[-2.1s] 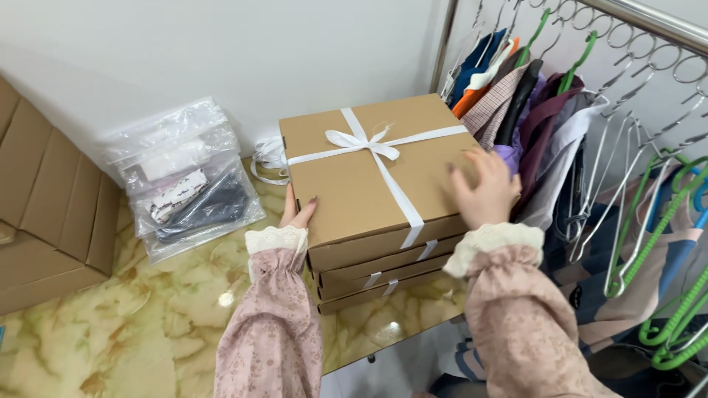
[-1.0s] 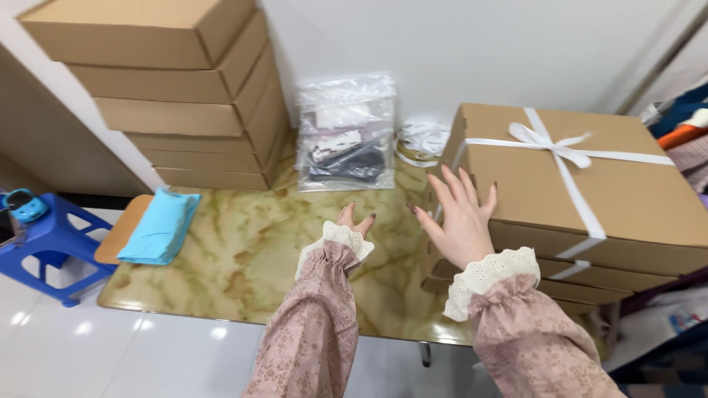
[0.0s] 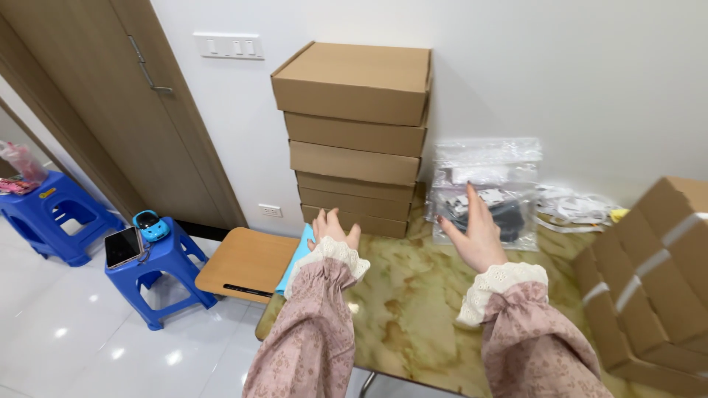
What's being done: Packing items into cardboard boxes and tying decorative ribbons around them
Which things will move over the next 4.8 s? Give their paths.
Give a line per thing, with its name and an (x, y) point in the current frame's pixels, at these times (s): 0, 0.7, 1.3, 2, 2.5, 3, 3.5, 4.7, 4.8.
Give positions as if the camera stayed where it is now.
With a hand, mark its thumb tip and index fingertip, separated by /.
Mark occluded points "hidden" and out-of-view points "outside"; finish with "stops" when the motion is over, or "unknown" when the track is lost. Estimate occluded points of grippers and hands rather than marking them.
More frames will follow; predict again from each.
plain brown cardboard mailer box: (354, 80) (354, 80) (357, 77) (357, 95) (360, 110) (351, 137) (383, 259) (422, 292) (422, 295)
left hand: (356, 227)/(338, 211) (288, 103)/(258, 96) (276, 67)/(282, 78) (272, 70)/(282, 76) (276, 93)/(287, 89) (256, 133)/(259, 113) (291, 251)/(294, 223) (363, 287)/(358, 277) (352, 319)/(360, 292)
right hand: (440, 221)/(467, 184) (391, 102)/(426, 93) (390, 74)/(412, 81) (420, 81)/(416, 86) (410, 95)/(412, 94) (417, 168)/(446, 145) (473, 296)/(492, 272) (495, 308)/(504, 298) (502, 320)/(509, 315)

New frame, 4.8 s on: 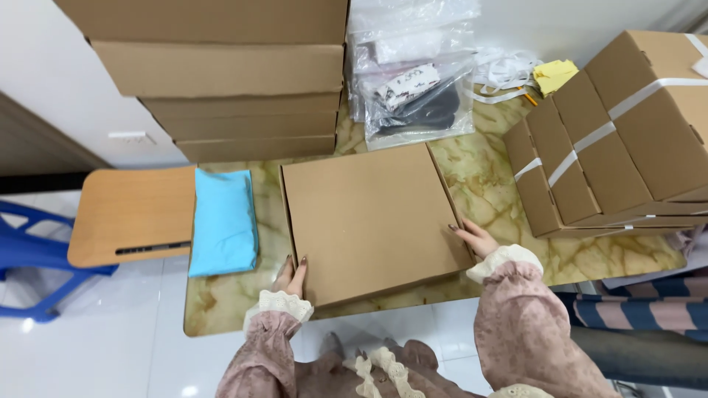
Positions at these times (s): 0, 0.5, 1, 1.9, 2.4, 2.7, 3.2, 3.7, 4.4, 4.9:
plain brown cardboard mailer box: (372, 224) (369, 222) (372, 221) (385, 229) (383, 201) (374, 194) (359, 192) (343, 187) (304, 161) (304, 161)
left hand: (305, 298)/(305, 258) (314, 285)/(304, 293) (338, 290)/(313, 295) (336, 298)/(320, 332) (318, 196)/(278, 194) (292, 194)/(257, 172) (249, 168)/(247, 163) (249, 158)/(226, 145) (439, 174)/(444, 165) (462, 149)/(448, 138)
right hand: (457, 230)/(459, 219) (458, 251)/(466, 245) (471, 249)/(480, 237) (506, 237)/(505, 219) (523, 125)/(557, 82) (472, 122)/(503, 94) (476, 89)/(478, 66) (419, 107)/(446, 67) (482, 136)/(486, 128) (473, 95)/(487, 86)

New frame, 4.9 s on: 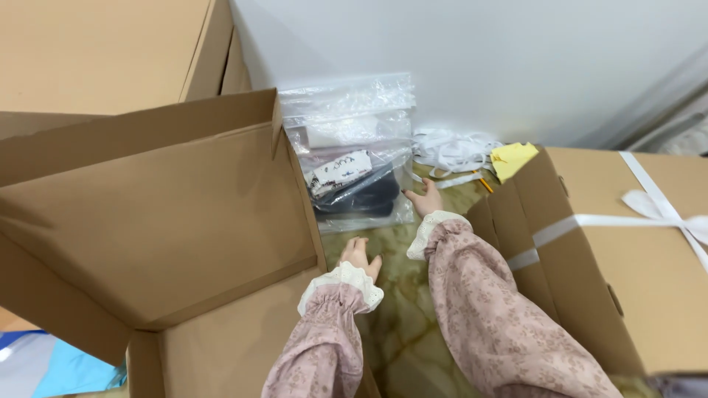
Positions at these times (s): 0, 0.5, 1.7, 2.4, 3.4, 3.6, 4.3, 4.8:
clear zip bag with folded white cloth: (346, 128) (346, 128) (349, 119) (374, 125) (403, 151) (401, 153) (395, 160) (397, 162)
left hand: (378, 258)/(366, 241) (363, 220)/(345, 212) (364, 217)/(354, 208) (354, 199)/(344, 199) (349, 175)/(318, 176) (350, 171)/(326, 170) (349, 159)/(338, 170) (343, 177)/(339, 176)
right hand: (403, 191)/(423, 179) (399, 161)/(412, 159) (399, 123)/(407, 127) (432, 158)/(436, 162) (467, 189)/(459, 183) (468, 180)/(470, 178) (438, 179)/(443, 188) (445, 166)/(447, 165)

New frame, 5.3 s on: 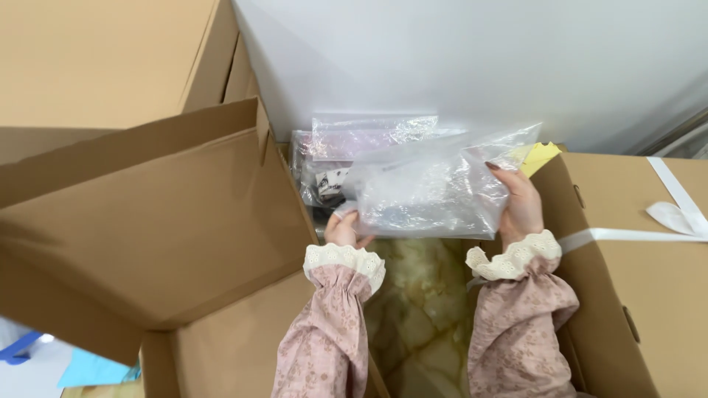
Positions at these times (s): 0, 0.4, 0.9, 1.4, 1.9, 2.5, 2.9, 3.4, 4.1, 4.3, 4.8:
plain brown cardboard mailer box: (188, 271) (188, 271) (188, 271) (188, 271) (188, 271) (188, 271) (269, 263) (267, 254) (284, 269) (283, 289) (293, 311)
clear zip bag with folded white cloth: (426, 190) (464, 251) outside outside (221, 389) outside outside outside outside outside hidden
left hand: (357, 213)/(349, 209) (355, 270)/(366, 274) (286, 371)/(308, 360) outside outside/(152, 394) (81, 392)/(61, 388) (72, 311)/(71, 321) (60, 303)/(76, 306) (110, 348)/(108, 350) outside outside
right hand: (496, 170)/(498, 166) (545, 229)/(528, 208) outside/(455, 380) (288, 353)/(289, 344) (293, 338)/(308, 297) (277, 297)/(284, 268) (284, 208)/(297, 210) (301, 194)/(313, 208) (318, 240)/(322, 235) (337, 289)/(334, 258) (368, 360)/(342, 309)

